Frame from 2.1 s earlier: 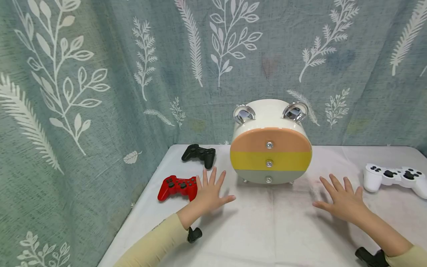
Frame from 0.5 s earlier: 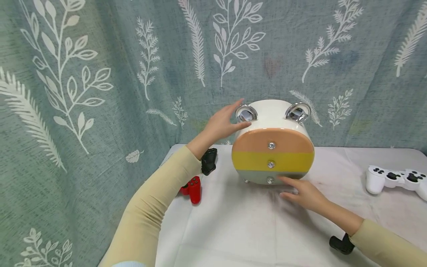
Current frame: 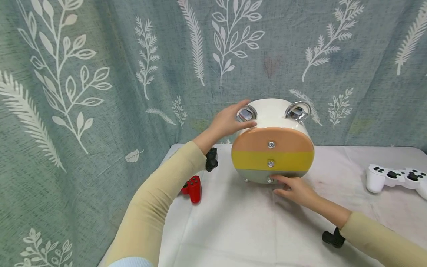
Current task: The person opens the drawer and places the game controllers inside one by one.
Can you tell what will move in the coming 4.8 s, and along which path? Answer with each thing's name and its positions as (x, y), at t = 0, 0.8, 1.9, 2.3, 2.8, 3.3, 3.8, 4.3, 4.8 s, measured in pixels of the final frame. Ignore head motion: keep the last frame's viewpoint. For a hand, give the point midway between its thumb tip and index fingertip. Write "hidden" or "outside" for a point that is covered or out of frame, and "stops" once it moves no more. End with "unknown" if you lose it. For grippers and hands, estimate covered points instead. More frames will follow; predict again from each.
green drawer: (271, 177) (271, 178) (271, 179) (271, 182) (272, 185) (273, 189) (273, 194) (274, 201) (273, 201)
right hand: (264, 185) (257, 182) (257, 184) (257, 190) (258, 197) (260, 207) (259, 216) (261, 230) (260, 232)

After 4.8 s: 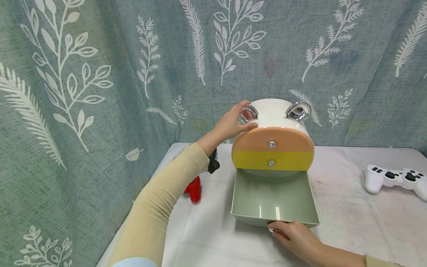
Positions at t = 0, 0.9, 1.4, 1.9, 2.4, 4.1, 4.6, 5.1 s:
right hand: (261, 230) (273, 219) (296, 185) (338, 153) (369, 141) unknown

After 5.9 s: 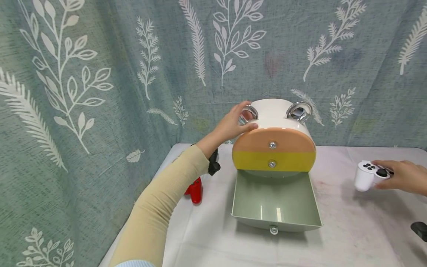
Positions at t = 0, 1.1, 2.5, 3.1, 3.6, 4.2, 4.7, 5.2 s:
white game controller: (386, 176) (352, 173) (282, 187) (269, 188) (266, 190) (267, 193) (266, 197) (267, 189)
right hand: (364, 174) (326, 169) (268, 187) (253, 188) (250, 190) (252, 194) (255, 195) (257, 191)

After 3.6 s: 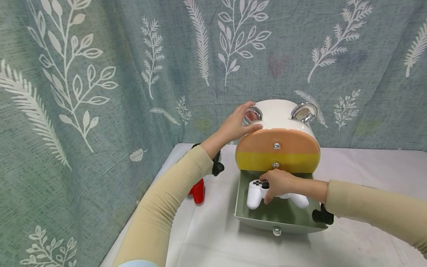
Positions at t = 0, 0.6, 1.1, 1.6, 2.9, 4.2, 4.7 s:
right hand: (253, 191) (255, 195) (258, 196) (261, 191) (274, 239) (266, 229) (266, 217)

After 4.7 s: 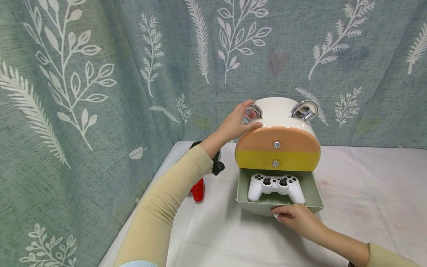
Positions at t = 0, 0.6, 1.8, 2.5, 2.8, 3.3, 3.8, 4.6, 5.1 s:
green drawer: (278, 194) (278, 189) (277, 182) (277, 179) stops
right hand: (266, 216) (265, 207) (263, 190) (262, 184) (263, 183) (263, 180) (263, 179) (262, 180) (266, 173)

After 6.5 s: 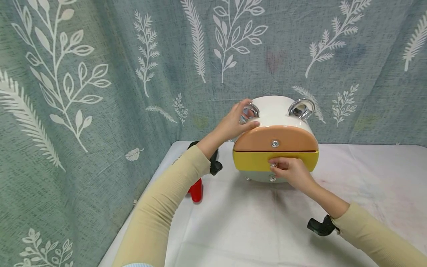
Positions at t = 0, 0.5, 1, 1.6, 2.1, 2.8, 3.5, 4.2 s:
yellow drawer: (275, 162) (276, 163) (276, 165) (277, 169) (278, 172) (278, 176) (279, 180) (279, 182)
right hand: (261, 166) (261, 169) (261, 173) (262, 183) (262, 191) (263, 198) (264, 207) (267, 208)

